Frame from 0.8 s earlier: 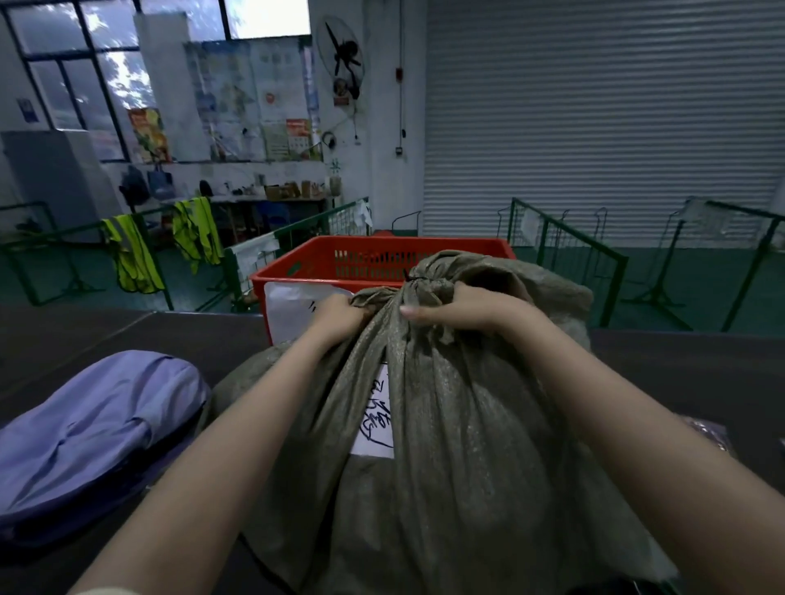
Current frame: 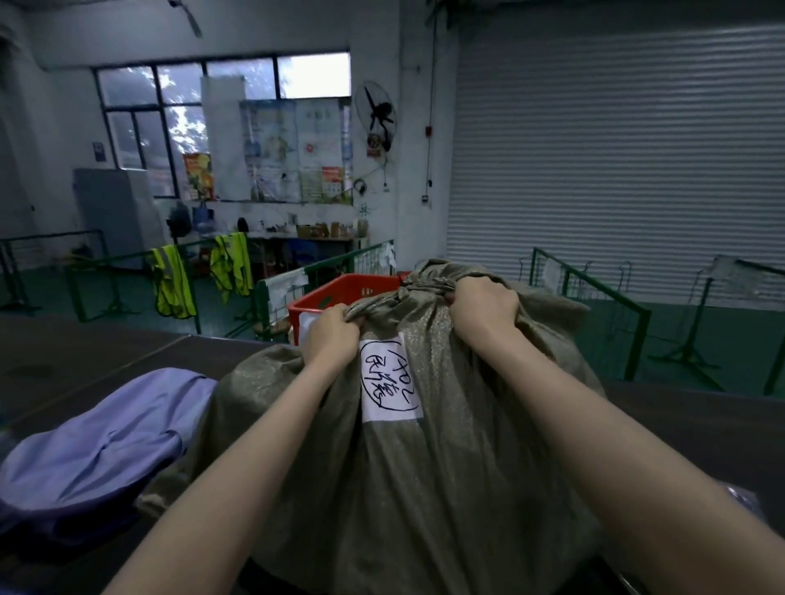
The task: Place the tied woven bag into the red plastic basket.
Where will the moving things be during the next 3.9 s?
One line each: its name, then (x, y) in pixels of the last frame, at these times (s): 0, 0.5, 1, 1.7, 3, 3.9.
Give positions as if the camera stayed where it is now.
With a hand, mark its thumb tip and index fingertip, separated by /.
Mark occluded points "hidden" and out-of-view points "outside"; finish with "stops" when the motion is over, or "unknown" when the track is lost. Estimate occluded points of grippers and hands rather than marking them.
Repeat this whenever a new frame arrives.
tied gray-green woven bag: (411, 436) (310, 332) (262, 196) (408, 195) (419, 274) (420, 313)
left hand: (354, 314)/(356, 313) (249, 179)/(256, 176) (173, 32)/(188, 14) (344, 130)/(350, 119) (382, 211)/(386, 210) (391, 294)/(378, 283)
right hand: (464, 292)/(464, 294) (382, 164)/(385, 176) (367, 21)/(367, 31) (461, 76)/(455, 81) (451, 180)/(456, 184) (430, 286)/(444, 291)

